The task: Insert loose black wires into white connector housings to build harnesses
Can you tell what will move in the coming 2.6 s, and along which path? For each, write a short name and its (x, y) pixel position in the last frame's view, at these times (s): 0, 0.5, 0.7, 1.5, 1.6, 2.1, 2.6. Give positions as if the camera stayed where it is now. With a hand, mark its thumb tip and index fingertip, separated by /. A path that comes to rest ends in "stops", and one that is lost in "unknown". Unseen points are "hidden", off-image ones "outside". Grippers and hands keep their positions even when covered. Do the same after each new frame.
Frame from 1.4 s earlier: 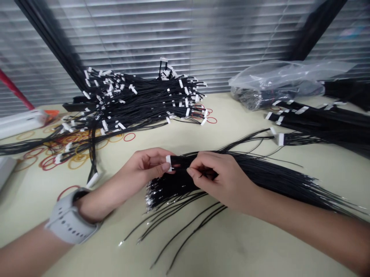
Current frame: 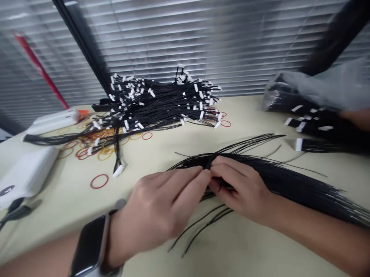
black wire harness with white connector: (227, 149) (213, 150) (212, 148) (214, 147) (221, 147) (215, 148) (209, 149)
left hand: (189, 187)/(210, 176) (200, 191)/(207, 176) (203, 193)/(208, 174) (187, 170)/(202, 167) (186, 168)/(200, 167) unknown
right hand: (212, 178)/(212, 186) (211, 176)/(213, 185) (212, 175)/(213, 184) (207, 169)/(206, 178) (206, 170)/(204, 178) (179, 219)/(169, 190) (131, 263)/(107, 253)

